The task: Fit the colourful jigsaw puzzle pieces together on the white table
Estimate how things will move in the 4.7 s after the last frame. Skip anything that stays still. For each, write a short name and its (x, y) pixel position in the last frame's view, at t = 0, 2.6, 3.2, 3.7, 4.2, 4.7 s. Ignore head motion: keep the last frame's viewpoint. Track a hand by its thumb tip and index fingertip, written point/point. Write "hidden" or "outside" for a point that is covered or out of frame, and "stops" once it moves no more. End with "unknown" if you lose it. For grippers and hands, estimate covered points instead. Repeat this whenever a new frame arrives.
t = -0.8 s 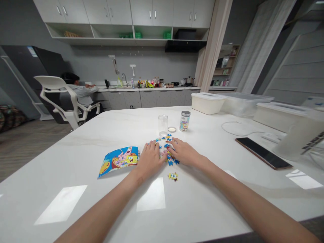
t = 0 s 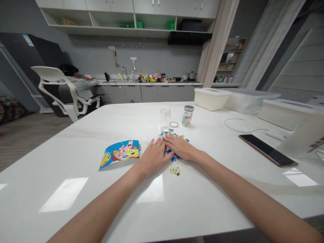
pile of loose colourful jigsaw pieces: (171, 145) (168, 150) (174, 152) (175, 151) (174, 153) (176, 154)
right hand: (168, 148)/(162, 144) (167, 140)/(165, 134) (167, 145)/(163, 141) (170, 136)/(167, 134) (173, 138)/(169, 139) (175, 137)/(171, 137)

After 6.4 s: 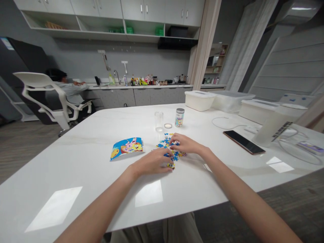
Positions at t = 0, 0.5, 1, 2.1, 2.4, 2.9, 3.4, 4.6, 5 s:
pile of loose colourful jigsaw pieces: (170, 145) (169, 144) (169, 142) (168, 142) (168, 142) (167, 142) (166, 141) (163, 142) (161, 142)
left hand: (172, 169)/(174, 167) (167, 160)/(169, 156) (168, 161)/(172, 162) (152, 153)/(152, 157) (156, 151)/(160, 154) (160, 153)/(160, 155) (159, 152)/(158, 154) (167, 161)/(167, 163) (168, 162)/(168, 163)
right hand: (172, 146)/(170, 146) (176, 155)/(177, 152) (182, 156)/(183, 153) (185, 151)/(183, 150) (180, 147)/(178, 149) (179, 148)/(177, 150) (176, 147)/(173, 148) (168, 144)/(163, 142) (171, 142)/(166, 140)

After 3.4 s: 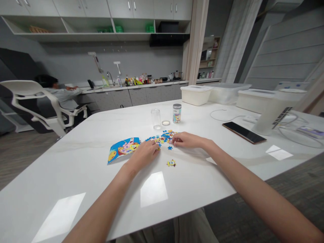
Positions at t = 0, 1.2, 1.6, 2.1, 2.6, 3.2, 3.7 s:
left hand: (158, 151)/(158, 153) (167, 160)/(168, 161) (168, 160)/(168, 161) (167, 160)/(168, 162) (165, 155)/(166, 156) (151, 145)/(150, 146) (149, 144)/(146, 143)
right hand: (175, 145)/(172, 146) (167, 142)/(162, 140) (170, 140)/(165, 138) (183, 129)/(180, 129) (174, 135)/(169, 134) (172, 140)/(166, 143) (171, 141)/(165, 142)

